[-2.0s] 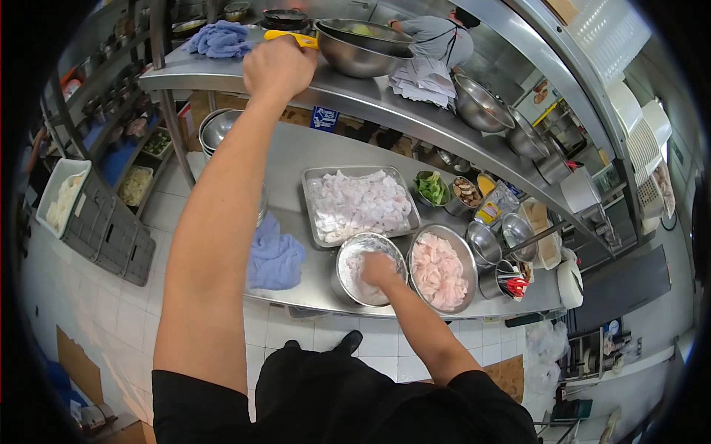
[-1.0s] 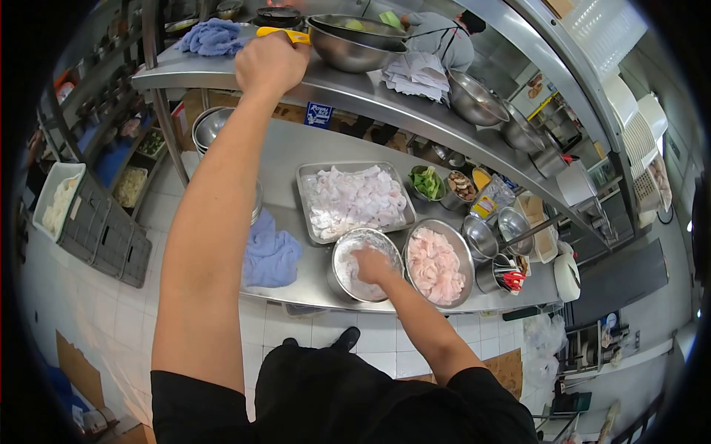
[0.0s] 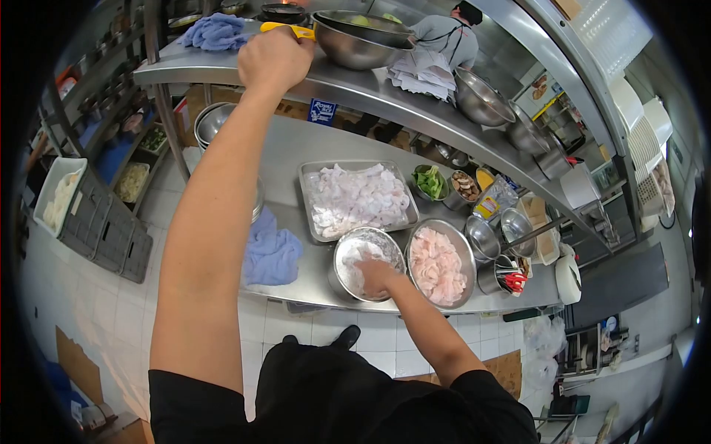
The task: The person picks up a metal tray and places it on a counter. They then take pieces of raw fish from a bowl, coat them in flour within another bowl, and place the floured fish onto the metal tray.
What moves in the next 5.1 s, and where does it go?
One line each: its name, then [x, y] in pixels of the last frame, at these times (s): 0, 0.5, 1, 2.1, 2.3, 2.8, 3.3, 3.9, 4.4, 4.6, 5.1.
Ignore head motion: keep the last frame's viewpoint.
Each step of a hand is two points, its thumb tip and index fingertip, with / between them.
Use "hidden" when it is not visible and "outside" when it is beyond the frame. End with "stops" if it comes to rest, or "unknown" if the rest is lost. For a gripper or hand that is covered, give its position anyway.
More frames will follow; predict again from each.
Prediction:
handful of fish pieces: [362, 264] [363, 263] [365, 265] [340, 193] [344, 187] hidden hidden hidden hidden hidden hidden
handful of fish pieces: hidden hidden hidden hidden hidden hidden hidden [444, 280] [415, 244] [364, 265] [364, 266]
right hand: [367, 288]/[356, 261] [364, 273]/[360, 248] [367, 273]/[360, 250] [337, 197]/[346, 178] [344, 194]/[347, 176] [373, 290]/[370, 276] [423, 222]/[434, 209] [443, 269]/[454, 259] [409, 239]/[412, 228] [373, 260]/[370, 241] [364, 263]/[353, 249]

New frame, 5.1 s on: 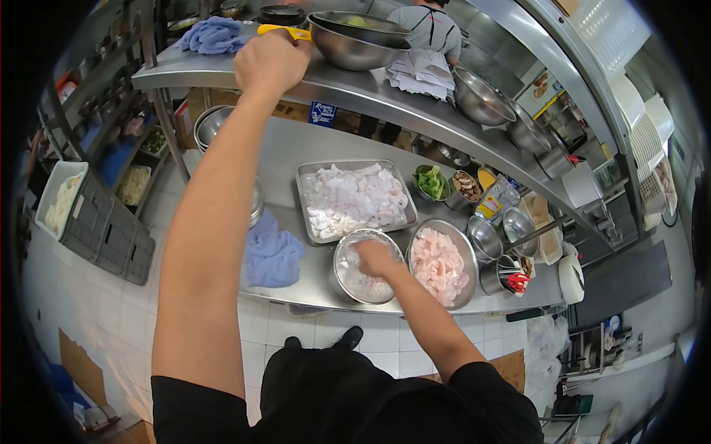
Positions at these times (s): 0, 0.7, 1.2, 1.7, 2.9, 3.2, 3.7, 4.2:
right hand: [364, 265]/[354, 250] [376, 260]/[365, 237] [364, 267]/[353, 256] [378, 264]/[367, 246] [361, 276]/[351, 254] [372, 280]/[364, 251] [358, 280]/[346, 257] [366, 281]/[353, 256]

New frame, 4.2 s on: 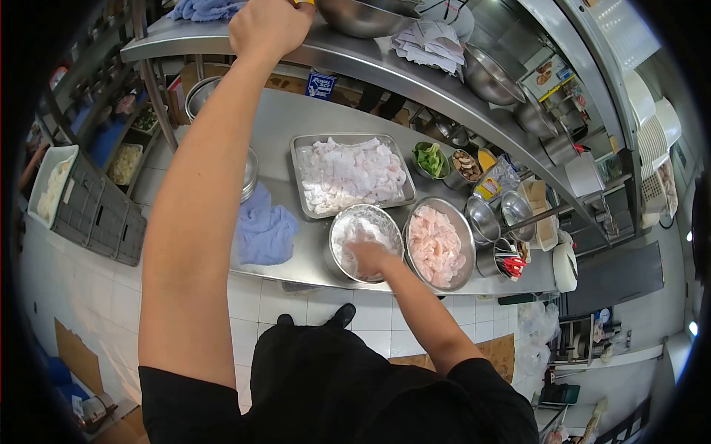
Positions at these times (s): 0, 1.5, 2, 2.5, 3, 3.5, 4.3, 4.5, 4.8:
handful of fish pieces: [361, 243] [367, 240] [396, 178] hidden hidden hidden hidden hidden hidden
handful of fish pieces: hidden hidden hidden hidden hidden [436, 252] [355, 243] stops
right hand: [362, 259]/[349, 233] [369, 246]/[363, 221] [391, 159]/[388, 156] [366, 254]/[365, 241] [431, 198]/[437, 187] [436, 250]/[444, 241] [357, 252]/[353, 233] [342, 253]/[336, 241] [365, 249]/[356, 229]

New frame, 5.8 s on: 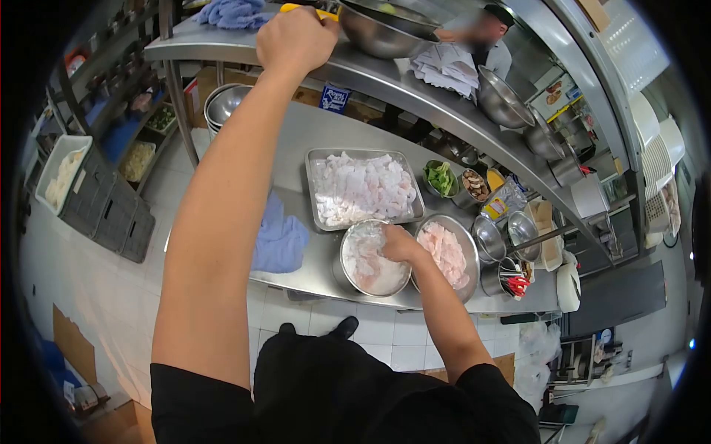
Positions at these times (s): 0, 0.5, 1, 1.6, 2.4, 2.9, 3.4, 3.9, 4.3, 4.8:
handful of fish pieces: [374, 256] [371, 250] [369, 254] [367, 253] [366, 252] [366, 255] [371, 250] [365, 254] [395, 226] [379, 174]
right hand: [382, 247]/[379, 235] [378, 254]/[377, 234] [378, 273]/[383, 251] [368, 269]/[361, 245] [372, 259]/[364, 239] [372, 261]/[360, 243] [378, 253]/[374, 228] [365, 275]/[357, 251] [390, 223]/[380, 206] [375, 176]/[377, 172]

